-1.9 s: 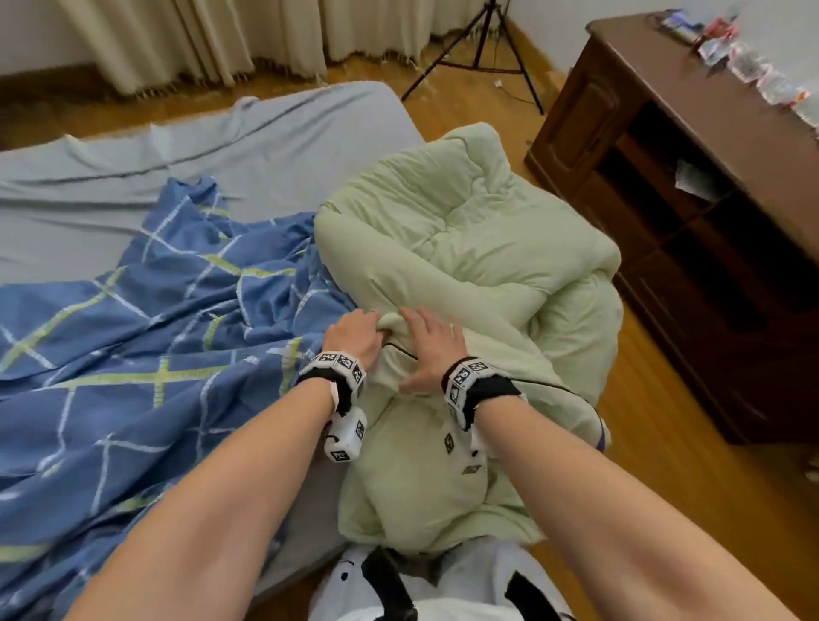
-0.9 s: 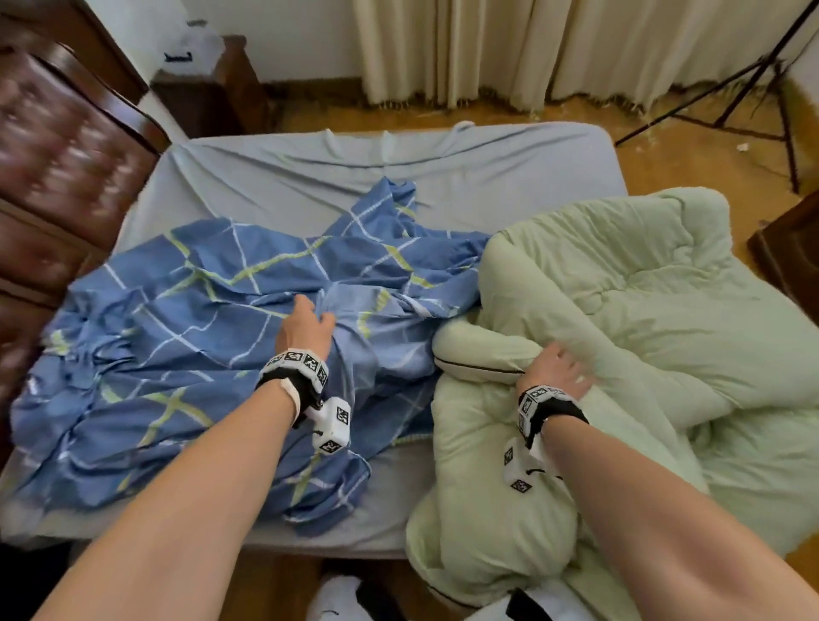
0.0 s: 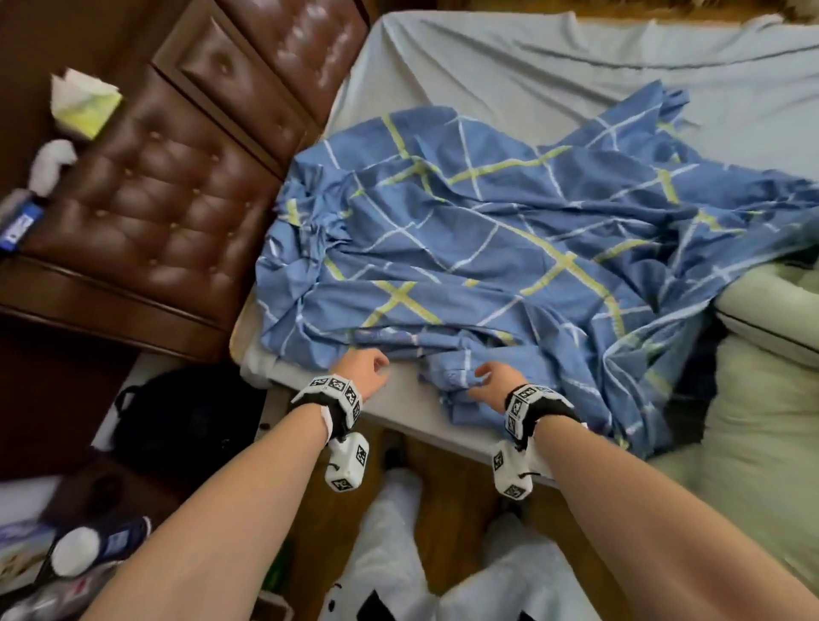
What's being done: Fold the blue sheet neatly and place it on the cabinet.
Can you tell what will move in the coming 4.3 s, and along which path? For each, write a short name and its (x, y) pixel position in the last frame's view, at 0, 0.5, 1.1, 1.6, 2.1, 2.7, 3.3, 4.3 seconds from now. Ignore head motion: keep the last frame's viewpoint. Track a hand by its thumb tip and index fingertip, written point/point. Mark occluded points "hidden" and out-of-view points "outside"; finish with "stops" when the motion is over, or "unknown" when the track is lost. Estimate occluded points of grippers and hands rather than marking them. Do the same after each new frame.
blue checked sheet: (499, 256) (450, 287) (414, 233) (272, 229) (183, 234) (212, 226) (83, 201) (301, 184)
left hand: (384, 378)/(386, 366) (465, 380)/(463, 375) (277, 259)/(284, 254) (6, 226)/(32, 220) outside (10, 210)/(30, 202) outside (274, 215)/(277, 208)
right hand: (465, 394)/(478, 377) (507, 402)/(509, 395) (359, 254)/(358, 257) (259, 288)/(281, 278) outside (191, 317)/(248, 249) outside (303, 226)/(317, 214)

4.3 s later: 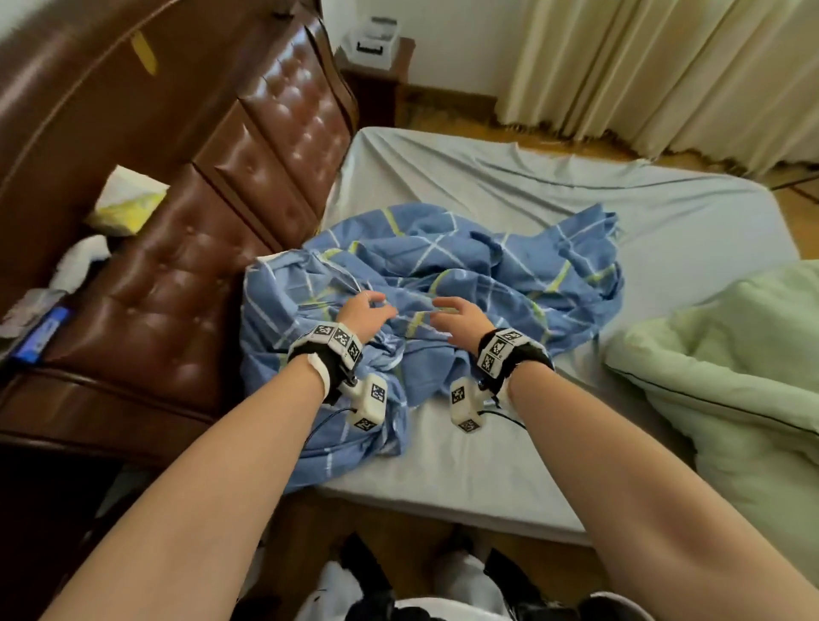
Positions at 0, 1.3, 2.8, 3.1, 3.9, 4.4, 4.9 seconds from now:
blue checked sheet: (422, 282) (474, 285) (799, 524) outside outside outside outside
left hand: (396, 310)/(385, 302) (524, 348)/(524, 302) outside outside outside outside outside
right hand: (429, 319)/(431, 307) (568, 330)/(567, 334) outside outside outside outside outside

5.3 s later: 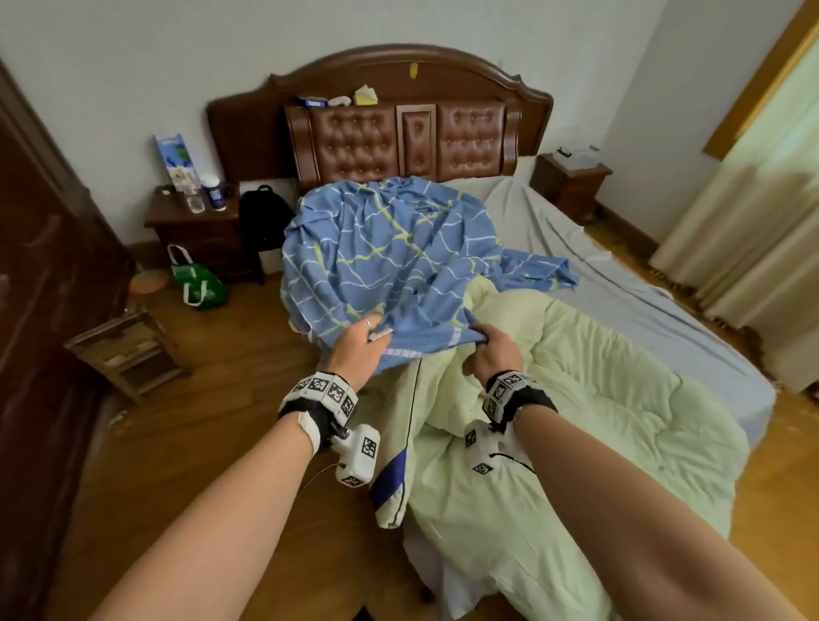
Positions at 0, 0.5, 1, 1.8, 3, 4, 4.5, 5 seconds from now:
blue checked sheet: (390, 256) (464, 251) (518, 245) (501, 226) (617, 230) (639, 299) (693, 277) (703, 245)
left hand: (389, 332)/(393, 329) (476, 354)/(464, 323) (500, 317)/(503, 323) (425, 357)/(440, 352) (585, 352)/(596, 349) (582, 438)/(581, 422) (723, 385)/(675, 345) (738, 353)/(720, 343)
right hand: (477, 354)/(462, 333) (475, 329)/(462, 320) (502, 316)/(497, 309) (458, 312)/(456, 309) (598, 286)/(583, 285) (677, 381)/(691, 377) (712, 365)/(709, 354) (695, 302)/(682, 302)

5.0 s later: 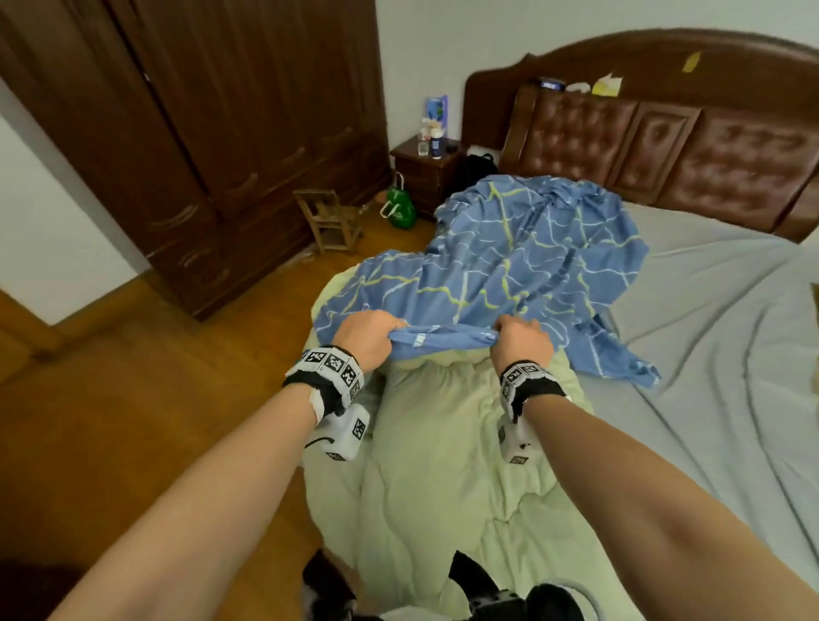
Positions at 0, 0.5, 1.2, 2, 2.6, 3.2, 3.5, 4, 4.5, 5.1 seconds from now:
blue checked sheet: (518, 262) (496, 254) (446, 296) (609, 374) (631, 482) outside outside outside outside outside
left hand: (378, 337)/(402, 337) (372, 321)/(380, 323) (523, 396)/(538, 402) (617, 504)/(576, 515) outside outside outside outside outside outside
right hand: (508, 342)/(499, 334) (564, 331)/(557, 328) (554, 441)/(579, 431) (736, 465)/(753, 443) outside outside outside outside outside outside

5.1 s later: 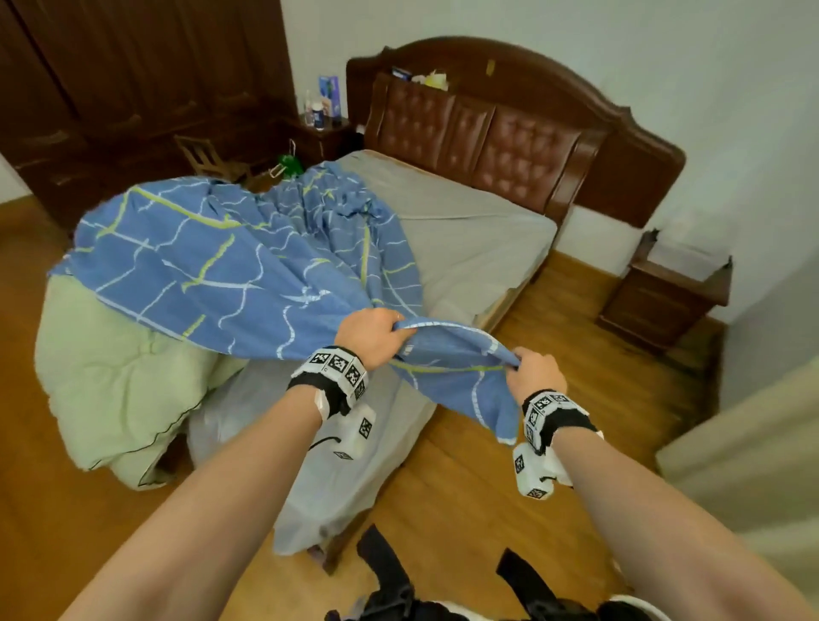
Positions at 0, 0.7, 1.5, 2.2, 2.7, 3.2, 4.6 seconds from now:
blue checked sheet: (275, 269) (420, 248) (464, 275) (503, 225) (522, 225) (533, 267) (541, 203)
left hand: (412, 322)/(387, 340) (514, 287)/(505, 312) (474, 394)/(489, 408) (505, 347)/(528, 354) (551, 323)/(565, 335) (543, 434)/(518, 427) (607, 363)/(594, 357)
right hand: (515, 366)/(508, 363) (522, 316)/(520, 306) (483, 398)/(480, 380) (489, 286)/(495, 294) (542, 298)/(559, 291) (566, 384)/(581, 374) (543, 266)/(543, 270)

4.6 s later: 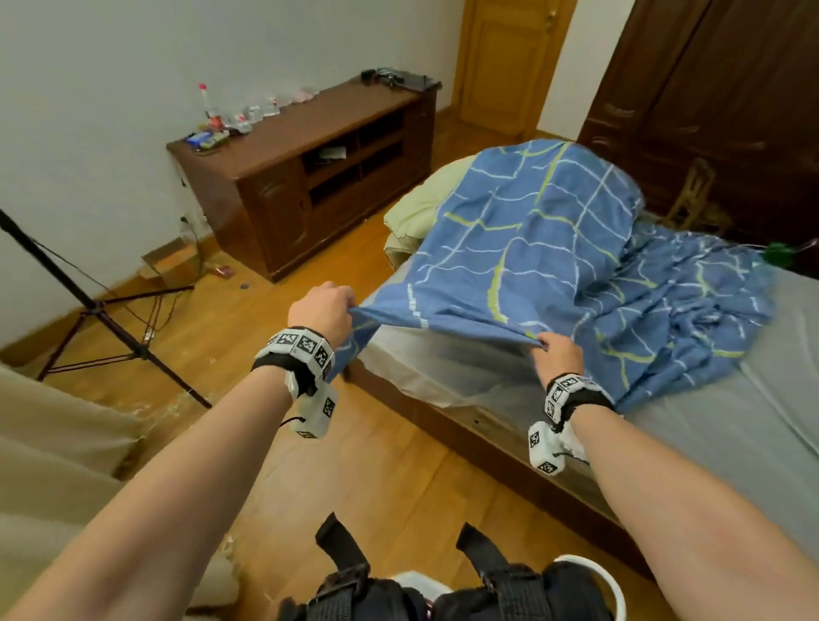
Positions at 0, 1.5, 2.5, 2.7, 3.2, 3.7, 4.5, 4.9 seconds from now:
blue checked sheet: (563, 262) (674, 277) (639, 296) (675, 316) (562, 304) (562, 304) (585, 341) (606, 333)
left hand: (341, 309)/(352, 307) (469, 327)/(470, 340) (559, 404)/(569, 414) (538, 387)/(555, 391) (744, 425)/(742, 404) (787, 353)/(782, 347) (680, 383)/(664, 368) (687, 384)/(668, 369)
right hand: (534, 350)/(530, 354) (639, 378)/(634, 368) (671, 433)/(654, 436) (657, 444)/(646, 447) (802, 459)/(796, 466) outside (707, 361)/(706, 351) (742, 370)/(740, 378)

